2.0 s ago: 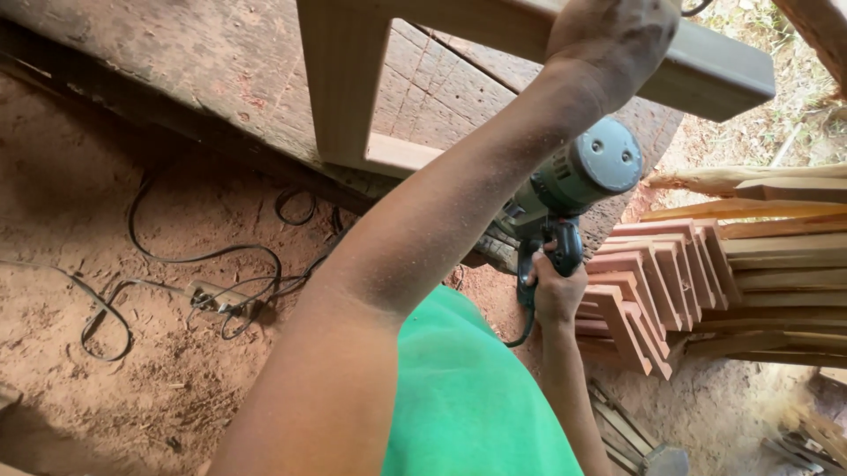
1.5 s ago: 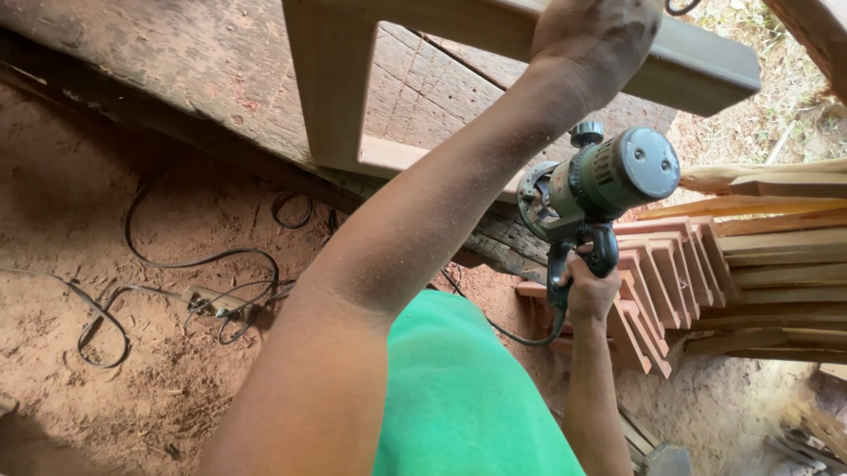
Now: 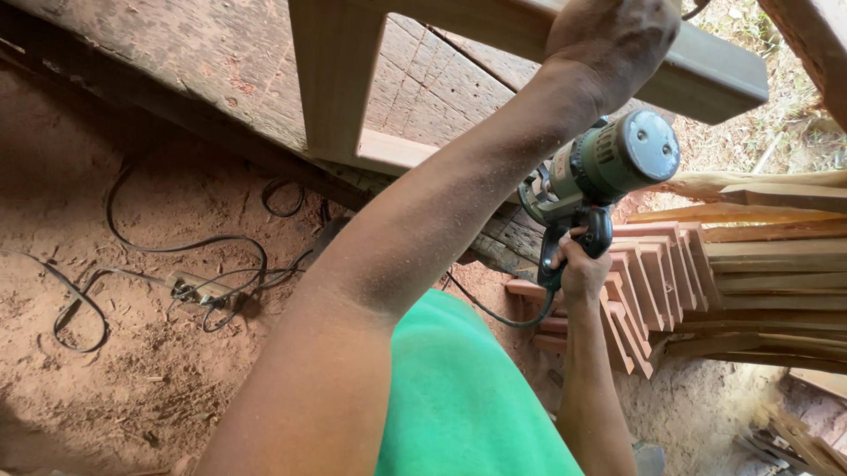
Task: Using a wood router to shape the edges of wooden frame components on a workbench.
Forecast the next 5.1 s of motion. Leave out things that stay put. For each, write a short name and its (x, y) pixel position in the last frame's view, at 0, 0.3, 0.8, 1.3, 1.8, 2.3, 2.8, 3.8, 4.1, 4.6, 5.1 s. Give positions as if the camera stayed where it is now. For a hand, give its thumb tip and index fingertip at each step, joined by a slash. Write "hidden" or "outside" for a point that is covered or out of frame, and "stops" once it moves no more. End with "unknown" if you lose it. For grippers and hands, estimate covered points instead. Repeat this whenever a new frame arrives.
green electric wood router: (598, 176) (597, 163) (596, 176) (592, 207) (575, 260) (563, 265) (586, 268) (594, 265) (594, 257) (586, 237) (576, 208)
U-shaped wooden frame: (336, 77) (335, 72) (331, 67) (336, 47) (345, 27) (388, 13) (396, 28) outside (381, 19) (350, 34) (336, 34)
left hand: (641, 23)/(636, 17) (640, 10)/(623, 19) (635, 7)/(614, 25) (620, 2)/(610, 0) outside (546, 61)/(523, 40) (480, 176)/(488, 141) outside outside/(583, 6) outside/(571, 7) outside/(559, 15)
right hand: (568, 241)/(573, 232) (569, 228)/(576, 219) (564, 244)/(570, 236) (561, 279)/(569, 268) (551, 323)/(556, 312) (531, 317)/(535, 310) (551, 323)/(553, 315) (562, 321)/(564, 312) (558, 313)/(564, 304) (551, 307)/(562, 293) (556, 276)/(563, 270)

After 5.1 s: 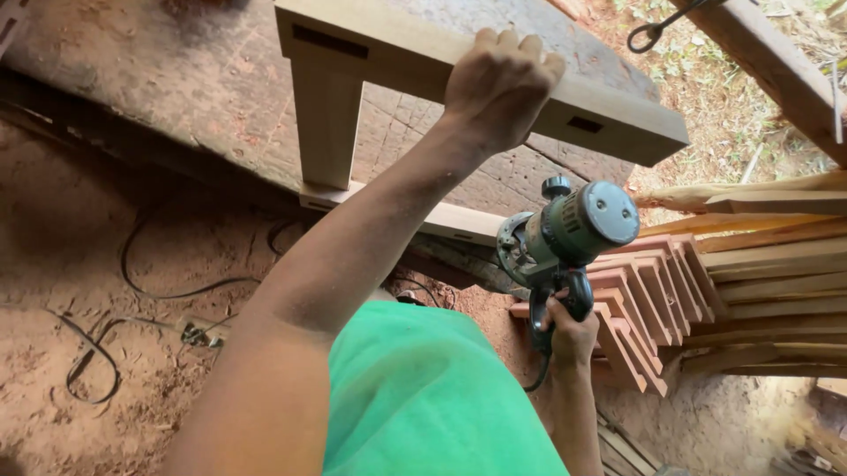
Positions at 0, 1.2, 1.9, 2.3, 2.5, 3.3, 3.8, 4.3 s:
green electric wood router: (566, 238) (568, 209) (569, 196) (576, 206) (577, 211) (570, 288) (579, 290) (576, 283)
U-shaped wooden frame: (327, 122) (324, 131) (326, 134) (323, 126) (322, 126) (333, 72) (361, 136) (335, 157)
left hand: (529, 53)/(516, 82) (527, 48)/(520, 69) (533, 48)/(518, 70) (534, 39)/(527, 49) (523, 38)/(514, 62) (542, 21)/(509, 18) (508, 60)/(516, 31) (437, 80)/(466, 19)
right hand: (554, 303)/(560, 298) (554, 275)/(557, 269) (553, 259)/(557, 255) (551, 275)/(557, 268) (549, 283)/(556, 274) (545, 341)/(552, 333) (550, 342)/(552, 337) (548, 337)/(546, 332)

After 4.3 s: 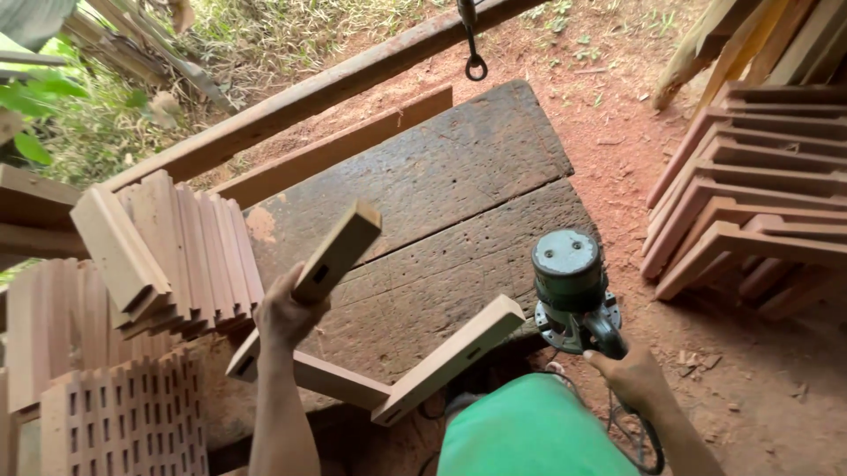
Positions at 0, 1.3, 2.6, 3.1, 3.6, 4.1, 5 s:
green electric wood router: (572, 291) (578, 297) (585, 295) (526, 268) (497, 246) (498, 233) (471, 248)
U-shaped wooden frame: (328, 379) (296, 301) (308, 316) (302, 318) (320, 342) (332, 342) (384, 327)
left hand: (324, 298)/(305, 263) (364, 219)/(357, 204) (426, 283)/(429, 294) (421, 283)/(424, 294) (475, 282)/(460, 259) (481, 268)/(472, 259) (459, 268)/(453, 261)
right hand: (590, 358)/(595, 350) (596, 362)/(603, 356) (621, 373)/(627, 356) (554, 340)/(554, 324) (527, 312)/(523, 302) (529, 300)/(531, 288) (508, 310)/(504, 301)

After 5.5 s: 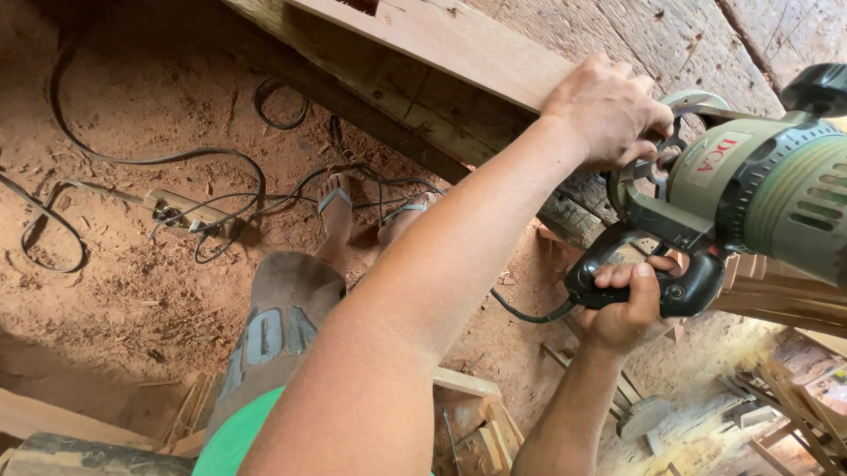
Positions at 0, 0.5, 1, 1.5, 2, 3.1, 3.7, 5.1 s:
green electric wood router: (754, 188) (749, 166) (789, 179) (682, 282) (646, 251) (840, 35) (828, 40) (775, 180)
U-shaped wooden frame: (443, 42) (450, 50) outside outside outside outside outside outside
left hand: (650, 148)/(656, 127) (659, 130)/(656, 112) (656, 131)/(654, 83) (635, 138)/(597, 129) (622, 183)/(589, 171) outside outside outside
right hand: (647, 268)/(663, 261) (669, 259)/(688, 248) (680, 274)/(702, 265) (621, 347)/(627, 337) (579, 318)/(606, 297) (735, 137)/(753, 124) (724, 137)/(741, 130) (711, 261)/(714, 254)

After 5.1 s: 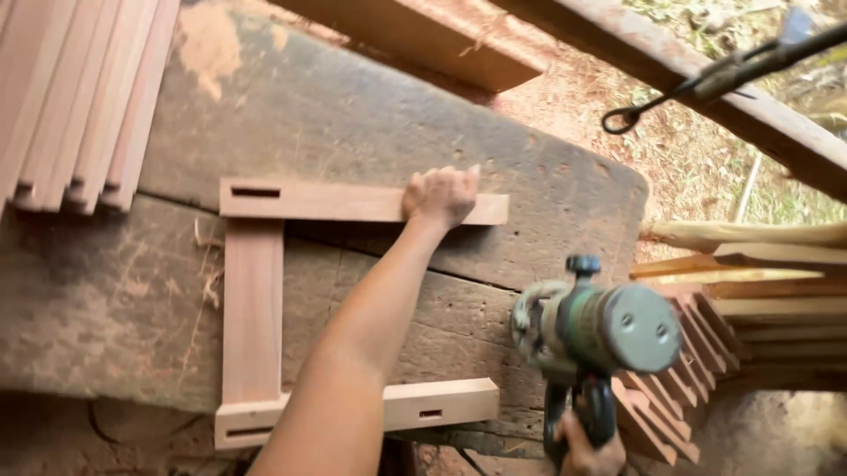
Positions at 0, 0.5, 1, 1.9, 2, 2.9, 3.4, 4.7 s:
green electric wood router: (596, 331) (592, 384) (595, 386) (603, 366) (601, 364) (627, 475) outside (587, 461)
U-shaped wooden frame: (253, 311) (291, 280) (289, 319) outside outside (327, 438) (222, 455) (246, 374)
left hand: (471, 170)/(453, 191) (488, 211)/(474, 195) (392, 398)/(404, 365) outside outside (440, 422)/(405, 407) (489, 450)/(429, 409) (495, 418)/(463, 371)
right hand: (570, 419)/(579, 403) (558, 455)/(568, 450) (563, 447)/(569, 439) (571, 427)/(570, 413) (567, 425)/(566, 416) outside outside outside

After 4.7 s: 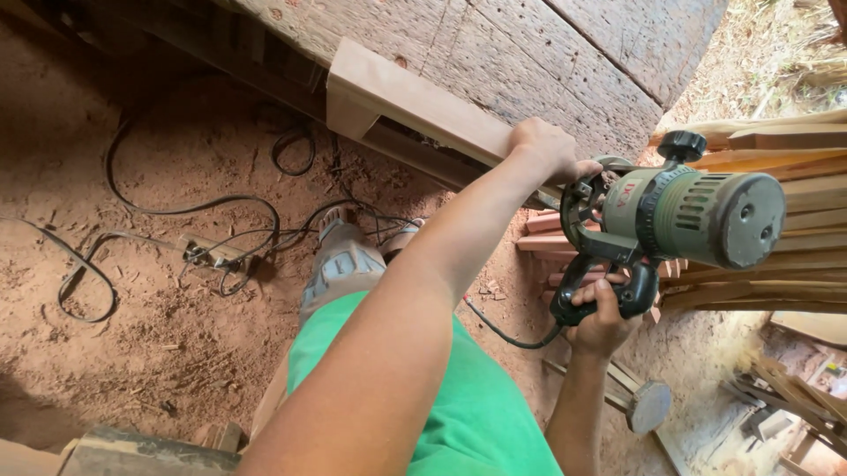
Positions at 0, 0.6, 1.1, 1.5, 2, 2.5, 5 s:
green electric wood router: (668, 216) (670, 205) (673, 191) (668, 191) (670, 203) (672, 216) hidden
U-shaped wooden frame: (355, 108) (350, 107) (349, 109) (350, 112) (353, 106) (360, 106) outside
left hand: (600, 167)/(556, 154) (597, 154)/(558, 151) (589, 154)/(556, 153) (587, 157)/(551, 158) (598, 155)/(554, 151) (608, 161)/(564, 151) outside
right hand: (605, 282)/(616, 279) (608, 271)/(616, 269) (620, 268)/(632, 263) (621, 269)/(631, 263) (600, 270)/(610, 268) (599, 270)/(610, 269) unknown

